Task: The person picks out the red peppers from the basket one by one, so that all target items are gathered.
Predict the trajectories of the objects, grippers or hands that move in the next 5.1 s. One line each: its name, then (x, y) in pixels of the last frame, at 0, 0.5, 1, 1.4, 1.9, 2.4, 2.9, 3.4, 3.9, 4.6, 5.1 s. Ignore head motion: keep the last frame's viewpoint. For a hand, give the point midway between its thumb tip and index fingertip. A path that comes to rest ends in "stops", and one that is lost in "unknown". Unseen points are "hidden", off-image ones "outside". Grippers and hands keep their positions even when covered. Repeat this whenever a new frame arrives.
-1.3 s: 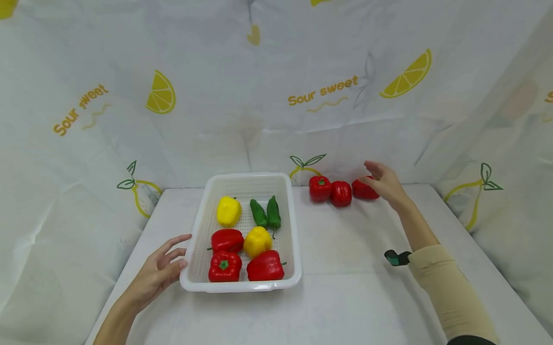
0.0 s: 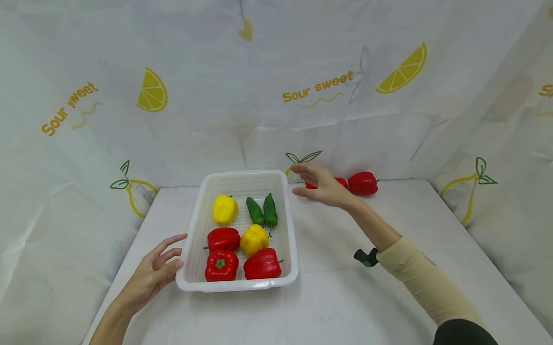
yellow bell pepper: (254, 240) (254, 240) (254, 240) (254, 240) (254, 240) (253, 241) (254, 241) (254, 241) (253, 242) (252, 240) (253, 227)
right hand: (300, 181) (275, 198) (257, 221) (252, 231) (253, 236) (254, 241) (252, 240) (250, 243) (250, 242) (249, 238) (254, 223)

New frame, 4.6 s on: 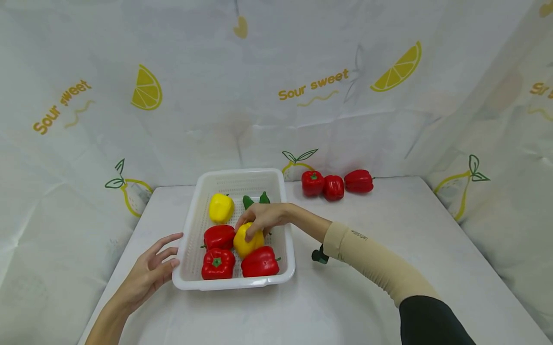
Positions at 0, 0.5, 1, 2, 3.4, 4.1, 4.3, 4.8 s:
yellow bell pepper: (249, 239) (250, 226) (261, 206) (307, 175) (377, 169) (389, 180) (389, 184) (388, 189)
right hand: (246, 237) (250, 222) (267, 200) (315, 169) (388, 161) (399, 171) (399, 174) (398, 180)

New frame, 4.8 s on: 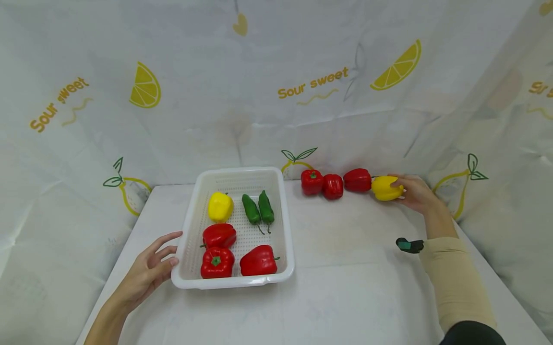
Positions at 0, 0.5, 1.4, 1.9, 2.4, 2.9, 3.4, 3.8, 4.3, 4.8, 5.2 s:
right hand: (397, 179) (397, 181) (399, 180) (398, 176) (398, 181) (394, 182) (394, 178) (389, 169) (376, 159) (353, 160) (328, 169)

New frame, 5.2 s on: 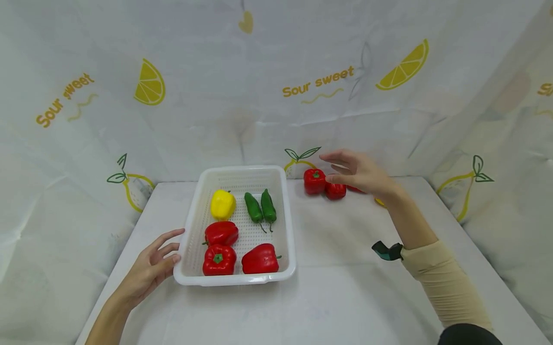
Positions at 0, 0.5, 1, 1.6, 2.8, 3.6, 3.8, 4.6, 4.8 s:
red bell pepper: (260, 259) (260, 259) (260, 259) (260, 259) (259, 260) (254, 249) (254, 241) (280, 196) (288, 193)
right hand: (332, 169) (296, 196) (269, 231) (254, 247) (258, 267) (252, 253) (253, 243) (285, 195) (293, 191)

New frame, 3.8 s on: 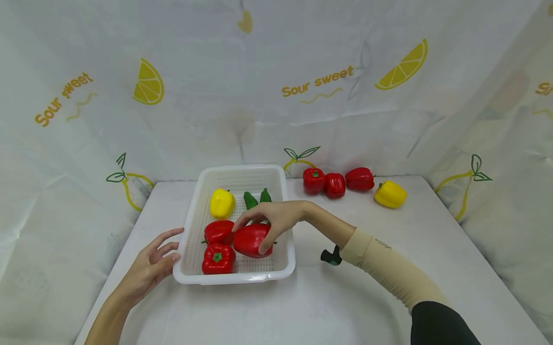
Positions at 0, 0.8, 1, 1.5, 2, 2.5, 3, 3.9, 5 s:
red bell pepper: (253, 241) (279, 195) (287, 192) (304, 188) (309, 196) (309, 202) stops
right hand: (253, 243) (284, 194) (293, 190) (309, 184) (314, 192) (313, 198) (312, 199) (317, 200) (323, 197)

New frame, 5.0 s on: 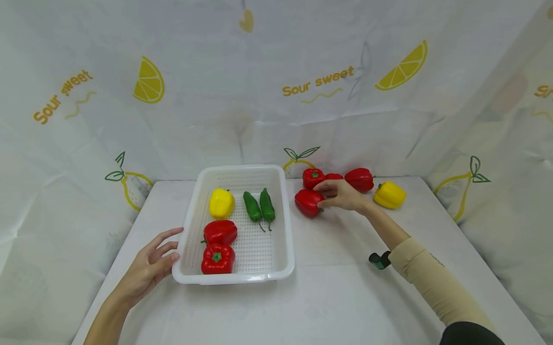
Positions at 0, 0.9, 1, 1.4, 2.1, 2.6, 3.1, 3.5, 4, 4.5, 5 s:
right hand: (323, 198) (310, 181) (306, 180) (291, 179) (266, 177) (243, 175) (228, 178) (224, 184) (223, 191) (224, 196) (222, 200)

